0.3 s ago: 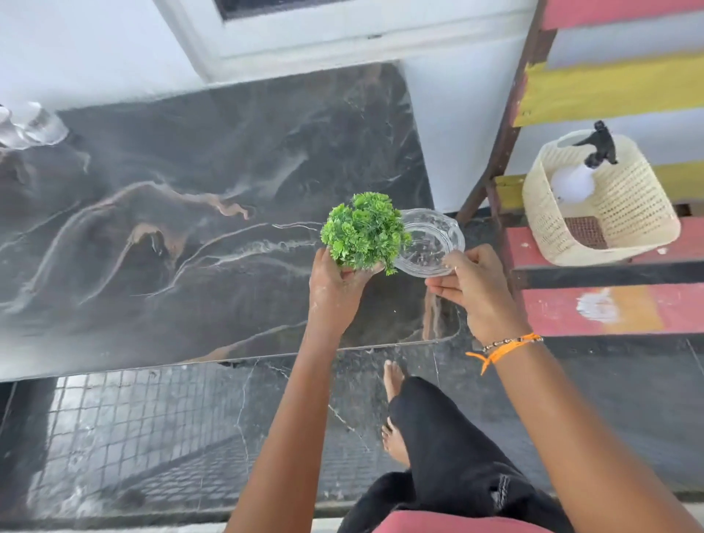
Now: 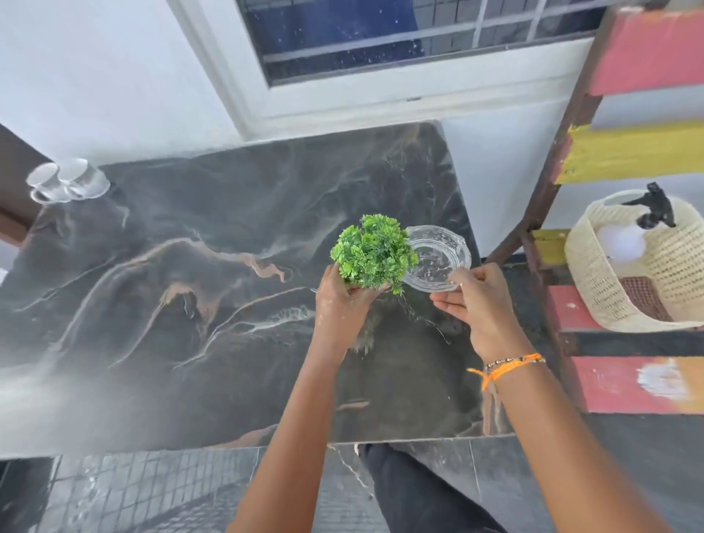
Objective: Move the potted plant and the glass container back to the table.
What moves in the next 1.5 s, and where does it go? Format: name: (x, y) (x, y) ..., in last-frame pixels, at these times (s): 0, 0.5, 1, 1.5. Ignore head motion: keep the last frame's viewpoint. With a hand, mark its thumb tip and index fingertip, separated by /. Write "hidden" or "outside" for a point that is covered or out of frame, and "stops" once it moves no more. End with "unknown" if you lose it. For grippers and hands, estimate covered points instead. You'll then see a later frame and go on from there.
small green potted plant: (373, 254) (371, 163) (383, 125) (383, 120)
clear round glass container: (435, 258) (420, 163) (427, 128) (421, 131)
left hand: (389, 283)/(370, 264) (380, 180)/(367, 167) (388, 140)/(358, 126) (383, 137)/(358, 122)
right hand: (452, 268)/(464, 273) (432, 176)/(440, 173) (441, 144)/(445, 139) (424, 143)/(430, 146)

